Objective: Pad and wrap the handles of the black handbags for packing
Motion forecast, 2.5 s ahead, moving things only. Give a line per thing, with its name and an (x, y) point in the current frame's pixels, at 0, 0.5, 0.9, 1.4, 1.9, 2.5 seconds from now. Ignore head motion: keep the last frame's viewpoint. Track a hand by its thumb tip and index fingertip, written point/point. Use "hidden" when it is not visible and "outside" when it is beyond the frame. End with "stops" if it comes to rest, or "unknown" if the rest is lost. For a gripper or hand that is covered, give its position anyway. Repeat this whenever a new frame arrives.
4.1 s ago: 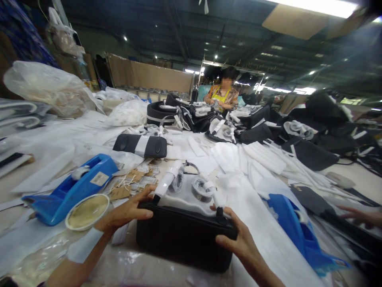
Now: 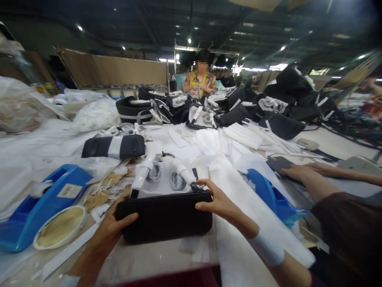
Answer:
left hand: (139, 211)/(133, 193) (139, 202)/(136, 197) (142, 197)/(138, 195) (147, 194)/(142, 195) (143, 199)/(141, 191) (162, 188)/(170, 183)
right hand: (197, 205)/(196, 185) (193, 200)/(196, 195) (190, 194)/(194, 192) (191, 191)/(193, 186) (190, 196)/(190, 193) (183, 174)/(186, 165)

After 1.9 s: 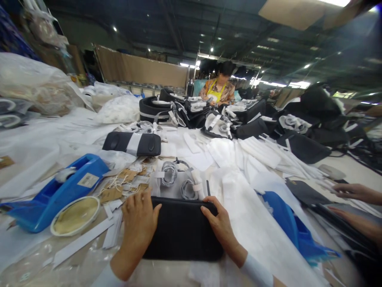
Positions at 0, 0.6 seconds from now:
left hand: (158, 202)/(156, 193) (176, 194)/(185, 190)
right hand: (204, 208)/(204, 204) (199, 183)/(203, 174)

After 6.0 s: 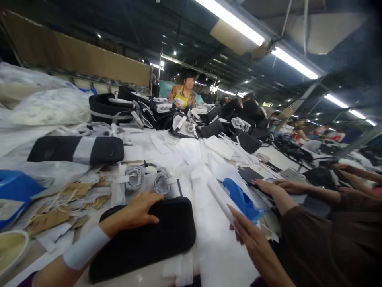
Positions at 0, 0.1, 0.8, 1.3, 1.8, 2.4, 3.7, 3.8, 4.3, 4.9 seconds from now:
white foam strip: (222, 201) (203, 193) (193, 196) (188, 200) (193, 202) hidden hidden hidden hidden hidden
left hand: (155, 220)/(163, 202) (155, 220)/(164, 203) (155, 219)/(165, 205) (157, 223)/(162, 207) (158, 227)/(161, 210) (159, 229)/(162, 211) (159, 223)/(149, 210) (159, 216)/(147, 210) (152, 203)/(143, 211) (126, 206)/(112, 197)
right hand: (233, 226)/(224, 214) (219, 201)/(212, 195) (202, 197)/(195, 195) (193, 203)/(185, 196) (195, 207)/(188, 206) (187, 204)/(186, 205) (176, 206)/(182, 190) (176, 204)/(182, 189) (176, 204)/(180, 192) (177, 206)/(180, 193)

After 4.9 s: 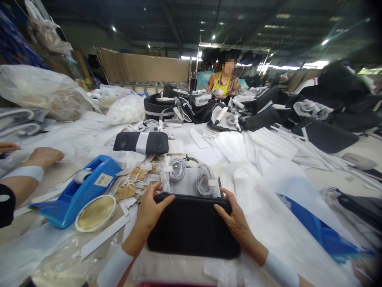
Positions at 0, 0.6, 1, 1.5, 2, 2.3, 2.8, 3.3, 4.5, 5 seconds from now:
left hand: (171, 194)/(160, 183) (169, 196)/(158, 191) (169, 194)/(160, 189) (164, 196)/(160, 189) (173, 167)/(169, 171) (173, 169)/(168, 176) (171, 170)/(168, 178) (174, 175)/(173, 166) unknown
right hand: (218, 204)/(220, 190) (217, 205)/(221, 190) (218, 205)/(221, 190) (169, 185)/(169, 173) (176, 181)/(175, 176) (178, 182)/(174, 178) (171, 191)/(169, 187) (188, 178)/(181, 178) (333, 150)/(326, 148) unknown

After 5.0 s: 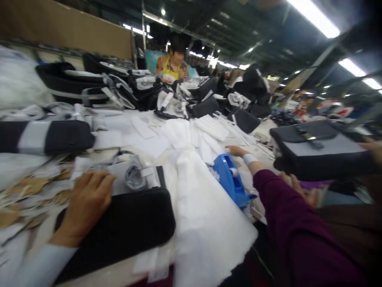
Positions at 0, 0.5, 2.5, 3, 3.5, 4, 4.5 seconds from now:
black and grey handbag with coiled straps: (113, 223) (123, 218) (132, 217) (132, 216) (128, 217) (124, 215) (128, 195)
left hand: (111, 185)/(117, 182) (109, 187)/(116, 183) (142, 162)/(140, 158) (139, 163)/(137, 163) (137, 163)/(136, 163) (132, 163)/(136, 164) (127, 160)/(133, 161)

